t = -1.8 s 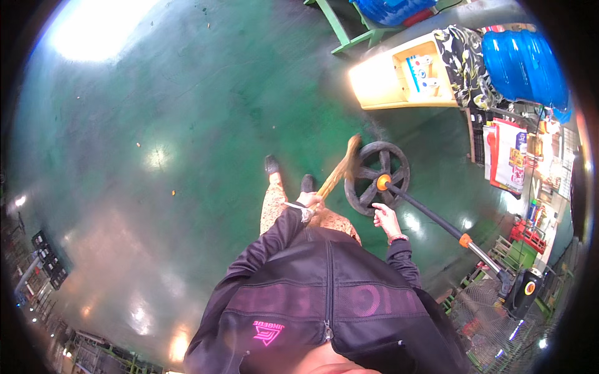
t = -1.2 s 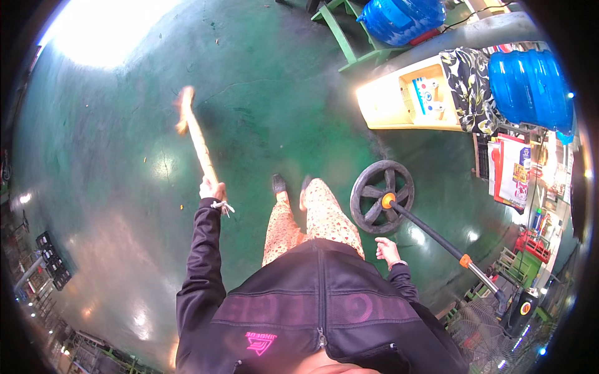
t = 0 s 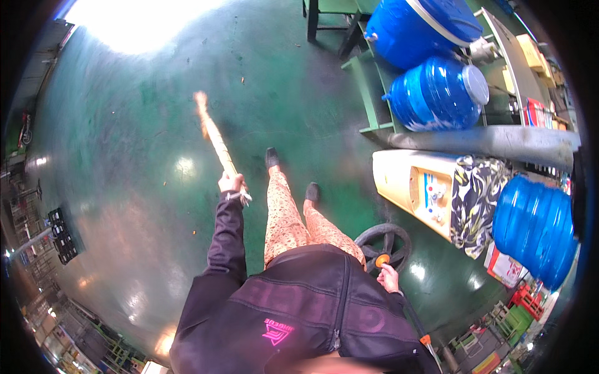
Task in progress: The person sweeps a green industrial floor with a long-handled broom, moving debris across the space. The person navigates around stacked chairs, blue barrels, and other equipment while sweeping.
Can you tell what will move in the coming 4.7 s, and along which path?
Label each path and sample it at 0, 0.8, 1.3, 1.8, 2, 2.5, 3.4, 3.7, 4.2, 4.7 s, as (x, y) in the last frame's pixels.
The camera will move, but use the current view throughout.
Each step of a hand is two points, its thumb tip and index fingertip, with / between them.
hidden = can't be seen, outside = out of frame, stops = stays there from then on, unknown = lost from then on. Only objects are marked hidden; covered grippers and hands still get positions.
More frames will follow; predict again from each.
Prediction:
long-handled straw broom: (214, 137) (246, 87) (182, 70) (302, 39) (255, 35) (217, 2) (155, 18) outside outside outside
left hand: (242, 177)/(237, 174) (230, 127)/(233, 122) (195, 120)/(193, 110) (289, 59)/(288, 61) (236, 61)/(240, 62) (218, 31)/(218, 27) (171, 27)/(168, 27) outside outside outside
right hand: (384, 270)/(381, 265) (357, 201)/(355, 197) (355, 167)/(353, 164) (374, 98)/(371, 98) (379, 90)/(376, 90) (356, 76)/(352, 78) (299, 23)/(299, 26) (294, 22)/(294, 27) outside outside

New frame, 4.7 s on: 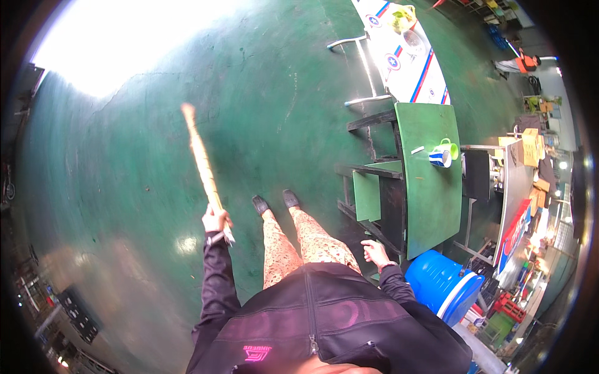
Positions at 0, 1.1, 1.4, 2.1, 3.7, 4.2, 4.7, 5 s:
long-handled straw broom: (201, 161) (186, 121) (197, 236) (305, 321) (195, 345) (305, 361) (300, 353) outside
left hand: (225, 212)/(221, 206) (216, 145)/(212, 145) (254, 275)/(240, 276) (317, 301)/(326, 306) (205, 339)/(211, 341) (301, 348)/(304, 344) (296, 343)/(299, 342) (249, 373)/(252, 373)
right hand: (366, 248)/(363, 244) (369, 155)/(364, 153) (345, 119)/(342, 119) (295, 186)/(293, 185) (185, 284)/(188, 281) (187, 314)/(189, 311) (213, 356)/(213, 353) (213, 351)/(214, 347)

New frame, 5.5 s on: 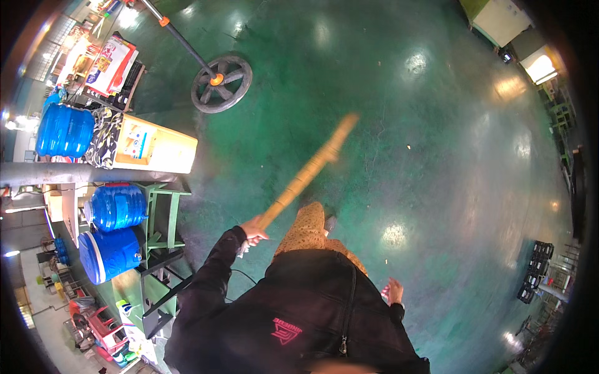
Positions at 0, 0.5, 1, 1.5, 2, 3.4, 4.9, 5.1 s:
long-handled straw broom: (307, 174) (275, 112) (405, 152) (339, 58) (339, 58) (356, 23) (428, 32) (463, 54)
left hand: (268, 236)/(268, 219) (284, 146)/(282, 147) (386, 168)/(383, 168) (318, 102)/(312, 92) (342, 90)/(334, 79) (361, 40)/(355, 39) (420, 43)/(417, 37) (453, 54)/(451, 54)
right hand: (390, 282)/(389, 277) (401, 255)/(399, 251) (395, 240)/(394, 236) (422, 188)/(419, 187) (454, 183)/(450, 183) (455, 96)/(452, 98) (475, 96)/(472, 97) (469, 94)/(466, 96)

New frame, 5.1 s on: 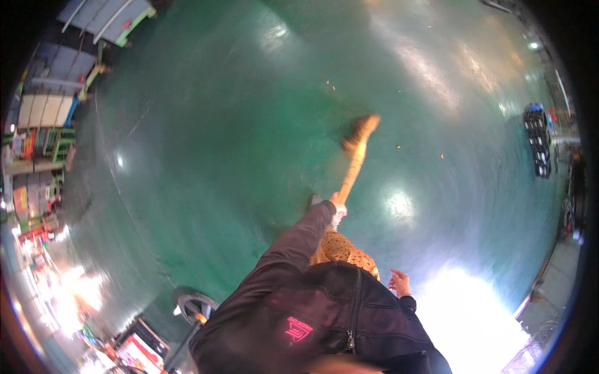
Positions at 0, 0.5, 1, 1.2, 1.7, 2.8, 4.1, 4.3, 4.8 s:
long-handled straw broom: (357, 161) (324, 108) (255, 57) (329, 67) (456, 137) (437, 80) (485, 193) (495, 223) (466, 230)
left hand: (346, 210)/(342, 197) (299, 165)/(296, 161) (258, 86)/(254, 88) (318, 105)/(318, 107) (428, 132)/(428, 132) (428, 101)/(427, 105) (481, 175)/(478, 178) (487, 210)/(484, 211) (486, 180)/(478, 188)
right hand: (394, 275)/(392, 272) (384, 250)/(382, 248) (402, 209)/(399, 204) (389, 243)/(387, 239) (348, 257)/(346, 253) (438, 214)/(436, 211) (397, 203)/(394, 201) (387, 214)/(384, 213) (416, 199)/(413, 199)

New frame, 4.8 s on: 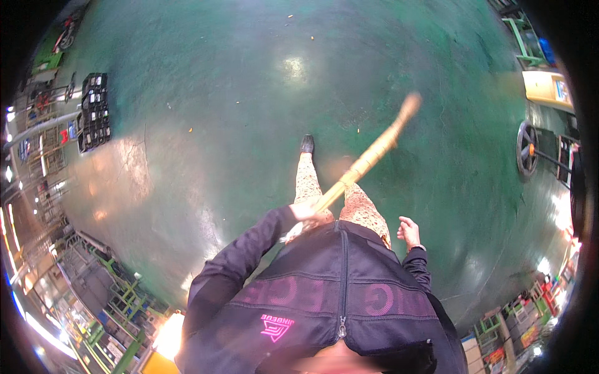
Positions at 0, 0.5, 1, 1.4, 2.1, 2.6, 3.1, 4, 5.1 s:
long-handled straw broom: (370, 157) (329, 155) (257, 58) (386, 139) (315, 19) (433, 39) (411, 32) outside outside
left hand: (325, 219)/(329, 200) (294, 184)/(294, 179) (258, 117)/(255, 104) (350, 171)/(355, 164) (305, 59)/(303, 53) (399, 61)/(401, 58) (398, 43)/(394, 42) outside outside
right hand: (404, 224)/(402, 218) (363, 255)/(363, 248) (376, 221)/(375, 214) (376, 230)/(374, 224) (426, 193)/(424, 187) (411, 172)/(409, 168) (434, 91)/(430, 90) (439, 85)/(436, 86) (467, 46)/(463, 46)

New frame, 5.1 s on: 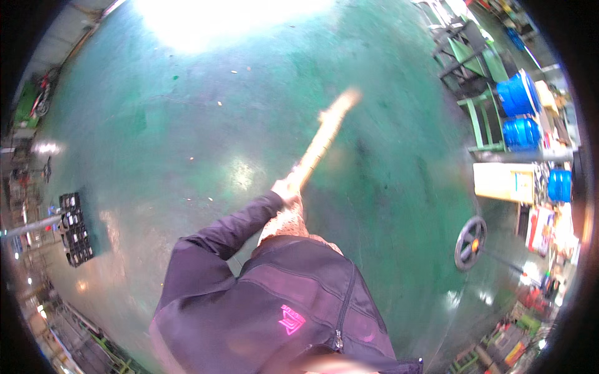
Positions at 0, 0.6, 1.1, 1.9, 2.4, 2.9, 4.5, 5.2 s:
long-handled straw broom: (323, 139) (370, 150) (264, 60) (420, 104) (328, 26) (359, 5) (415, 5) outside
left hand: (299, 193)/(298, 179) (356, 169)/(352, 168) (272, 91)/(270, 88) (412, 117)/(412, 119) (324, 45)/(321, 45) (354, 24)/(350, 23) (401, 4)/(402, 7) outside
right hand: (355, 287)/(354, 282) (359, 253)/(359, 247) (371, 224)/(368, 220) (417, 176)/(414, 173) (421, 147)/(417, 145) (403, 76)/(399, 76) (407, 29)/(405, 31) (372, 26)/(370, 30)

